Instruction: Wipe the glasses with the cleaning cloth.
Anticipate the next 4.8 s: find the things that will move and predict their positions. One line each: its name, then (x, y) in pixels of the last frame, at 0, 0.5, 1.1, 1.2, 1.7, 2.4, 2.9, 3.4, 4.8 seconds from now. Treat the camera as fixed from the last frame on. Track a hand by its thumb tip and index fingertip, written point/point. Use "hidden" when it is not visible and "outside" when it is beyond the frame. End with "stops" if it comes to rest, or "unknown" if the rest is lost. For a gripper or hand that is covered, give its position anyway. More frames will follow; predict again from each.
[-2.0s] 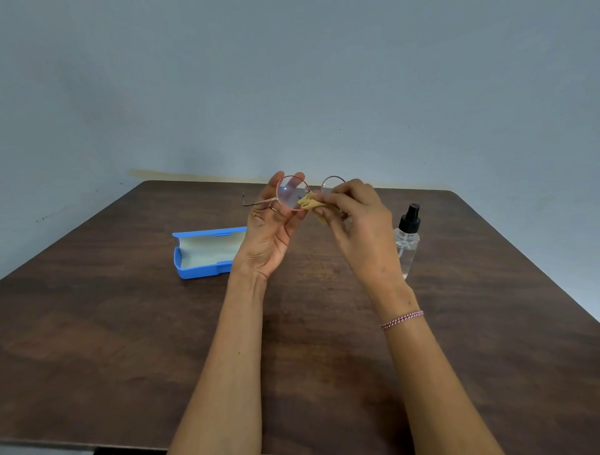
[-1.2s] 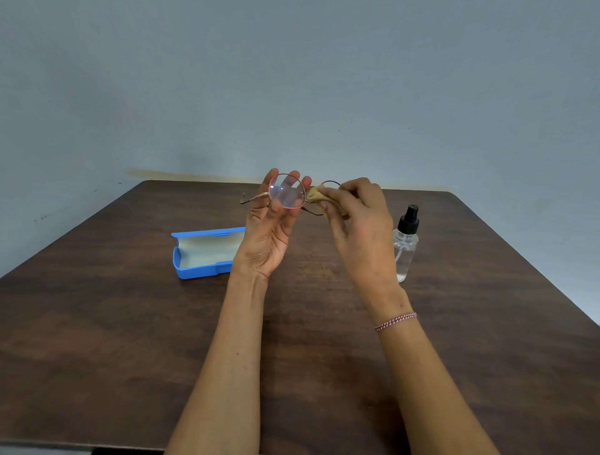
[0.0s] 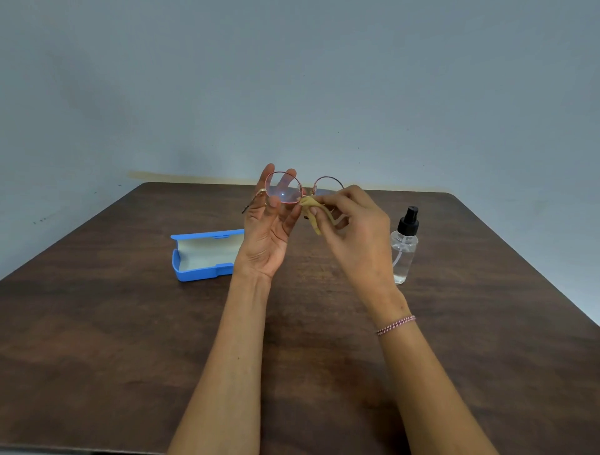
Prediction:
round metal-framed glasses: (307, 191) (311, 190) (309, 190) (306, 190) (296, 196) (306, 191) (303, 197) (277, 195) (274, 195)
yellow cleaning cloth: (313, 208) (323, 191) (352, 191) (354, 192) (343, 201) (346, 198) (330, 213) (333, 223) (330, 242)
left hand: (280, 192)/(277, 166) (290, 195)/(284, 166) (289, 196)/(284, 167) (284, 196)/(281, 165) (267, 194)/(271, 164) (281, 185)/(323, 198) (306, 197)/(320, 196) (293, 198)/(295, 192) (295, 199)/(291, 184)
right hand: (316, 205)/(316, 198) (331, 196)/(329, 184) (356, 194)/(351, 183) (361, 193)/(356, 182) (332, 198)/(336, 190) (343, 203)/(341, 186) (329, 216)/(323, 200) (343, 213)/(333, 211) (339, 217)/(331, 211)

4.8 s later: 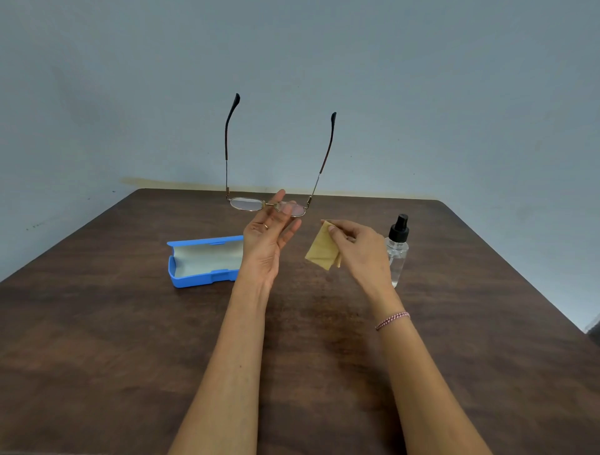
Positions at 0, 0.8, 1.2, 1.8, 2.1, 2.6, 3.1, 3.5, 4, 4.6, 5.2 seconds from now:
round metal-framed glasses: (269, 203) (291, 210) (294, 210) (302, 214) (294, 212) (297, 214) (297, 213) (299, 221) (286, 210) (296, 219) (290, 216)
yellow cleaning cloth: (323, 249) (339, 211) (331, 212) (343, 197) (336, 196) (339, 199) (340, 194) (362, 183) (321, 211) (363, 179) (333, 201)
left hand: (290, 207)/(286, 192) (308, 217)/(307, 204) (311, 216)/(310, 205) (313, 219)/(317, 211) (311, 222)/(309, 206) (309, 221)/(312, 211) (306, 219)/(311, 209) (309, 227)/(314, 217) (300, 217)/(303, 211) (305, 224)/(312, 218) (298, 220)/(308, 215)
right hand: (333, 224)/(324, 219) (365, 213)/(346, 203) (336, 216)/(341, 199) (345, 199)/(346, 192) (337, 200)/(340, 193) (341, 199)/(342, 196) (341, 197)/(346, 189) (365, 186)/(368, 179) (320, 215)/(324, 208) (365, 179)/(371, 172) (332, 201)/(339, 196)

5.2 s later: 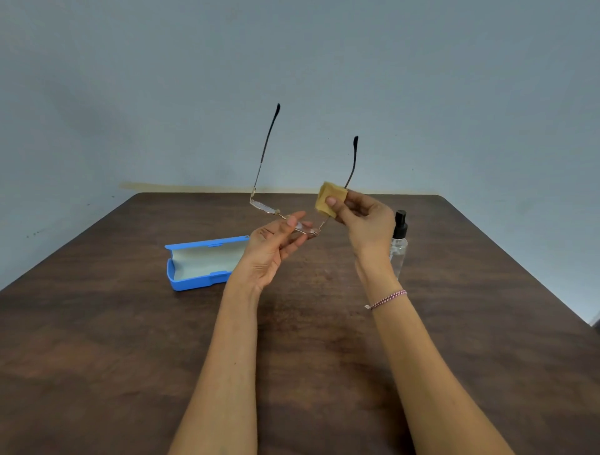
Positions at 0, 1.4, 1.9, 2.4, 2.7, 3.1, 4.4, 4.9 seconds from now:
round metal-framed glasses: (287, 216) (298, 226) (317, 229) (318, 230) (303, 224) (314, 224) (324, 223) (321, 220)
yellow cleaning cloth: (330, 199) (389, 156) (326, 191) (303, 196) (284, 199) (286, 175) (284, 170) (279, 195)
left hand: (295, 219)/(305, 214) (277, 212)/(281, 204) (306, 224)/(303, 210) (311, 230)/(307, 215) (304, 226)/(303, 215) (304, 221)/(303, 211) stops
right hand: (329, 199)/(336, 194) (387, 167)/(400, 154) (326, 196)/(331, 187) (305, 204)/(304, 195) (286, 199)/(290, 192) (287, 174)/(291, 170) (285, 171)/(289, 163) (280, 198)/(281, 188)

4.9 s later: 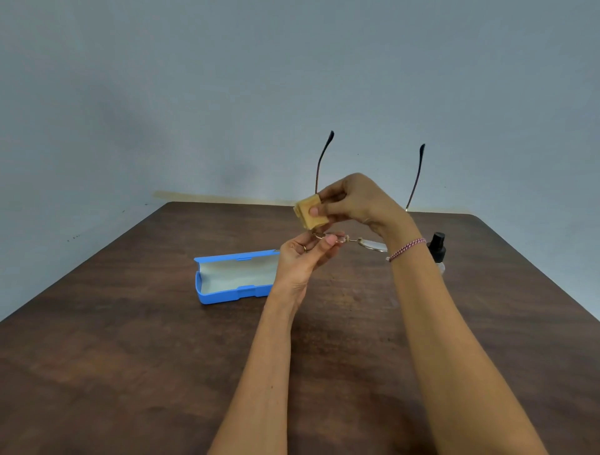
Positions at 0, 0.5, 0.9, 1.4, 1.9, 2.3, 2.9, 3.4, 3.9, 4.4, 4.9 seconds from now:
round metal-framed glasses: (353, 239) (354, 239) (353, 238) (359, 244) (355, 239) (355, 240) (358, 243) (357, 244) (358, 243) (354, 272) (369, 325)
yellow cleaning cloth: (310, 212) (311, 195) (313, 194) (337, 138) (313, 211) (314, 192) (322, 172) (338, 138) (379, 171) (401, 302) (413, 346)
left hand: (336, 238)/(335, 227) (336, 237)/(335, 224) (335, 236)/(334, 224) (339, 241)/(339, 228) (337, 239)/(338, 228) (334, 238)/(333, 223) (337, 240)/(336, 225) (337, 242)/(338, 227) (338, 241)/(337, 229) (330, 269)/(330, 259) (342, 313)/(338, 304)
right hand: (312, 215)/(312, 205) (312, 197)/(314, 187) (313, 197)/(317, 185) (339, 141)/(342, 125) (315, 213)/(315, 200) (315, 197)/(317, 184) (324, 176)/(330, 166) (338, 141)/(342, 126) (385, 170)/(399, 142) (409, 285)/(403, 280) (408, 312)/(399, 321)

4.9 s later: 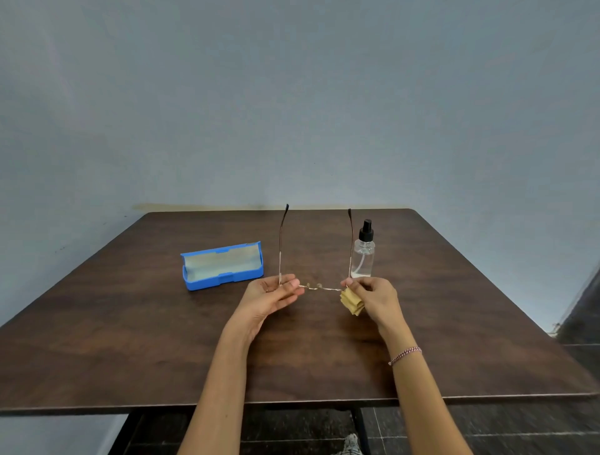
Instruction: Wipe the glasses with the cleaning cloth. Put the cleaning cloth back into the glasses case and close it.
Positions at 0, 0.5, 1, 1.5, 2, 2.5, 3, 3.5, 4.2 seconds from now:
round metal-framed glasses: (315, 284) (316, 296) (315, 295) stops
yellow cleaning cloth: (352, 301) (354, 309) (353, 309) (352, 304) (363, 295) (288, 280) (239, 286) (224, 280) (221, 261)
left hand: (298, 281)/(297, 278) (282, 291)/(284, 285) (286, 290)/(282, 288) (289, 291)/(284, 291) (275, 276)/(270, 284) (278, 266)/(281, 280) (239, 277)/(235, 282) (225, 263)/(222, 274) (192, 261)/(186, 263)
right hand: (347, 278)/(341, 285) (347, 288)/(345, 296) (345, 288)/(347, 293) (343, 288)/(347, 292) (355, 275)/(359, 277) (290, 268)/(286, 265) (234, 273)/(244, 273) (221, 266)/(228, 269) (250, 250)/(254, 244)

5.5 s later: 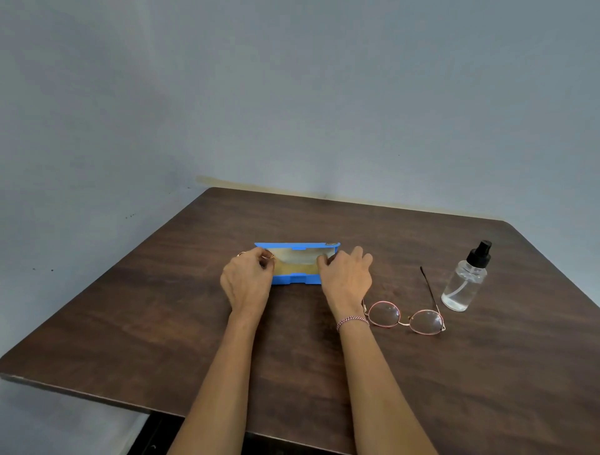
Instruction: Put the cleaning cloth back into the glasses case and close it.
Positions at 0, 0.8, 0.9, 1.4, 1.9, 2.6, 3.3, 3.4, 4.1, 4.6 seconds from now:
yellow cleaning cloth: (296, 267) (299, 270) (299, 270) (299, 273) (297, 283) (351, 329) stops
blue glasses case: (297, 264) (297, 264) (297, 264) (298, 268) (295, 276) (308, 285) stops
left hand: (270, 255)/(267, 253) (265, 257)/(262, 258) (264, 258)/(263, 258) (259, 272)/(248, 259) (257, 276)/(249, 275) (304, 267)/(301, 274) (365, 302)/(361, 308) (365, 302)/(363, 307) (362, 295)/(356, 279) (358, 301)/(363, 292)
right hand: (325, 252)/(337, 264) (331, 265)/(338, 263) (331, 266)/(339, 262) (335, 269)/(339, 257) (341, 276)/(339, 267) (374, 251)/(377, 256) (448, 319)/(445, 318) (446, 318)/(445, 316) (440, 309)/(448, 292) (442, 305)/(448, 289)

